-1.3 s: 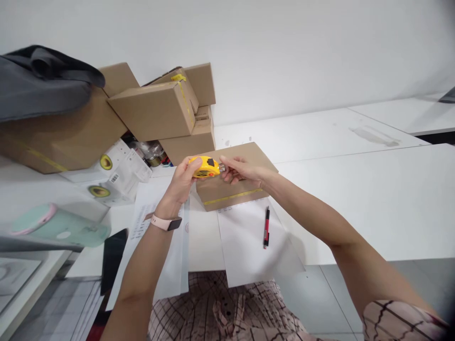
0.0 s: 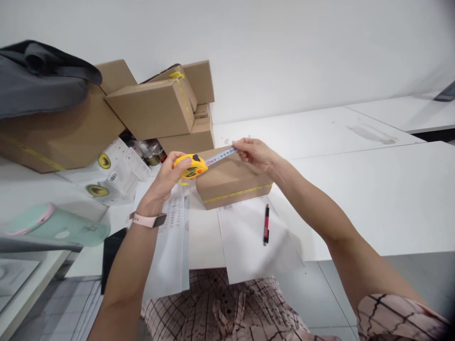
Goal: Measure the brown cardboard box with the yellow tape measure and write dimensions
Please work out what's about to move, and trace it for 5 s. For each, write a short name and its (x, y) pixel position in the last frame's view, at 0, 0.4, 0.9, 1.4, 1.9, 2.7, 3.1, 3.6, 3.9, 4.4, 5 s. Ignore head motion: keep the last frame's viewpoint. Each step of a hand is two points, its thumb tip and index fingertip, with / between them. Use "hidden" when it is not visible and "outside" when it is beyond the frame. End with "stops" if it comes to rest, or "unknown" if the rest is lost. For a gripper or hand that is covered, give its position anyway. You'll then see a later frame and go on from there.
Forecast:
yellow tape measure: (192, 167) (180, 172) (181, 171) (237, 245) (249, 217) (199, 216) (191, 205) (193, 184) (238, 209) (243, 223) (247, 227)
brown cardboard box with yellow tape stripe: (234, 176) (234, 176) (234, 176) (234, 176) (234, 176) (234, 176) (229, 170) (227, 160) (221, 159) stops
left hand: (192, 159)/(188, 159) (181, 162)/(183, 164) (183, 161)/(186, 163) (238, 247)/(244, 222) (246, 201)/(258, 205) (206, 217)/(196, 203) (194, 204)/(190, 191) (197, 187)/(192, 175) (243, 210)/(237, 197) (248, 221)/(246, 211) (256, 231)/(249, 216)
right hand: (231, 144)/(241, 150) (259, 149)/(267, 153) (258, 151)/(266, 159) (236, 132)/(244, 141) (224, 144)/(232, 148) (274, 143)/(264, 147) (258, 182)/(251, 160) (241, 127)/(242, 135) (236, 130)/(230, 134) (233, 134)/(221, 129) (232, 136)/(223, 134)

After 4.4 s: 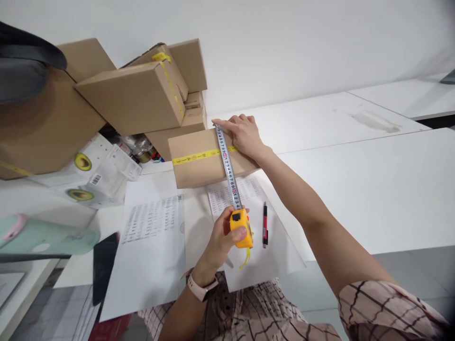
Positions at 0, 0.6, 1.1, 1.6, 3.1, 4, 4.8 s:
yellow tape measure: (241, 228) (245, 233) (240, 253) (246, 260) (228, 232) stops
brown cardboard box with yellow tape stripe: (213, 158) (213, 159) (221, 171) (220, 166) stops
red and black pen: (265, 224) (265, 224) (265, 224) (265, 224) (244, 203) (251, 204) (250, 204)
left hand: (247, 228)/(244, 215) (255, 238)/(247, 219) (252, 272)/(242, 241) (256, 279)/(249, 243) (236, 237)/(230, 219) stops
right hand: (228, 127)/(214, 121) (226, 130)/(216, 128) (228, 171)/(230, 155) (285, 150)/(269, 155) (231, 196)/(233, 204) (233, 202)/(240, 207) (233, 202)/(241, 207)

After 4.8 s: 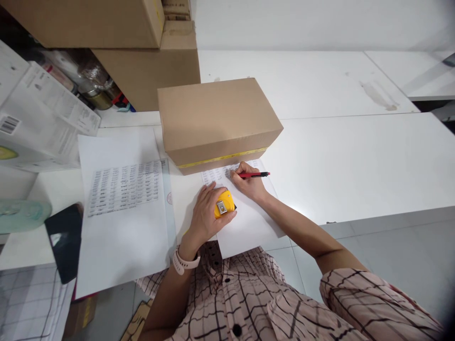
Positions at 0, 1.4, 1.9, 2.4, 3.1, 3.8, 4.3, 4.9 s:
yellow tape measure: (224, 204) (224, 204) (225, 204) (224, 204) (224, 207) (178, 161) (128, 117) (125, 122)
red and black pen: (251, 175) (252, 174) (253, 174) (252, 175) (252, 208) (260, 227) stops
left hand: (231, 210)/(227, 190) (231, 210)/(227, 191) (231, 210)/(227, 191) (231, 210)/(228, 191) (231, 217)/(230, 193) (181, 164)/(152, 128) (104, 92)/(113, 106) (108, 96)/(122, 112)
right hand: (231, 172)/(239, 178) (232, 171)/(240, 177) (233, 171)/(241, 176) (233, 170)/(241, 176) (251, 195)/(240, 191) (325, 88)/(301, 121) (261, 88)/(263, 111) (256, 95)/(258, 111)

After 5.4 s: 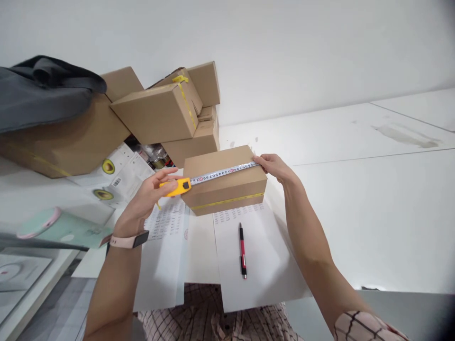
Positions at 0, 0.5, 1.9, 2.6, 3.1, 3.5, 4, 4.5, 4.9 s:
yellow tape measure: (178, 187) (235, 250) (228, 199) (229, 216) (217, 250) (186, 225) (167, 196) (217, 231) (233, 230)
brown cardboard box with yellow tape stripe: (224, 180) (224, 180) (224, 180) (224, 180) (224, 180) (224, 180) (221, 175) (213, 171) (213, 171)
left hand: (178, 183)/(179, 172) (231, 243)/(244, 230) (218, 186)/(230, 191) (219, 205)/(233, 207) (223, 260)/(226, 231) (191, 229)/(184, 211) (165, 194)/(168, 183) (221, 232)/(222, 216) (240, 235)/(235, 217)
right hand: (251, 157)/(262, 167) (260, 141)/(264, 155) (214, 149)/(215, 153) (214, 150)/(216, 154) (243, 131)/(230, 134) (277, 169)/(264, 167) (242, 148)/(248, 147) (232, 141)/(221, 137) (223, 148)/(212, 141)

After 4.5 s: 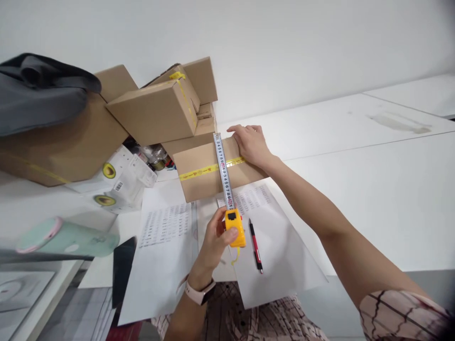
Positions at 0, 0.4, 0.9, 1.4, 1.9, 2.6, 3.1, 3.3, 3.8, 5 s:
yellow tape measure: (235, 228) (249, 226) (249, 236) (245, 269) (247, 271) (217, 238) (211, 236) stops
brown cardboard box with yellow tape stripe: (220, 169) (219, 169) (218, 171) (228, 182) (227, 180) (227, 180) (227, 180) (227, 180) (227, 179) (224, 173)
red and black pen: (255, 246) (255, 246) (255, 246) (255, 246) (255, 246) (255, 246) (255, 242) (259, 236) (250, 205) (266, 207)
left hand: (238, 229)/(235, 212) (257, 230)/(247, 213) (256, 243)/(246, 218) (256, 286)/(245, 250) (257, 293)/(239, 243) (219, 244)/(215, 225) (254, 246)/(249, 226) (258, 255)/(250, 228) (259, 264)/(250, 233) (254, 231)/(255, 224)
right hand: (239, 136)/(227, 133) (230, 144)/(217, 138) (227, 145)/(220, 135) (245, 191)/(241, 177) (265, 211)/(254, 209) (261, 238)/(252, 238) (260, 234)/(262, 238) (267, 229)/(271, 235) (243, 212)/(242, 211) (252, 208)/(261, 212)

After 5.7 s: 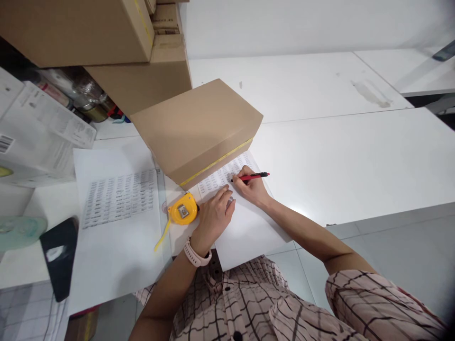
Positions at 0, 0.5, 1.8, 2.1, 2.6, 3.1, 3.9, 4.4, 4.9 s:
yellow tape measure: (183, 209) (183, 209) (183, 209) (183, 209) (183, 209) (188, 209) (208, 250) (101, 158) (125, 153)
red and black pen: (250, 177) (251, 176) (253, 175) (253, 176) (261, 179) (251, 211) stops
left hand: (232, 200)/(233, 193) (232, 200)/(233, 193) (231, 201)/(233, 193) (231, 201)/(233, 193) (231, 200)/(233, 193) (203, 209)/(196, 196) (223, 269)/(208, 233) (109, 165)/(87, 142) (126, 148)/(132, 140)
right hand: (233, 177)/(241, 181) (233, 177)/(242, 182) (236, 177)/(244, 181) (236, 176)/(244, 180) (247, 173)/(247, 175) (265, 195)/(249, 188) (270, 222)/(264, 208) (258, 76)/(262, 76) unknown

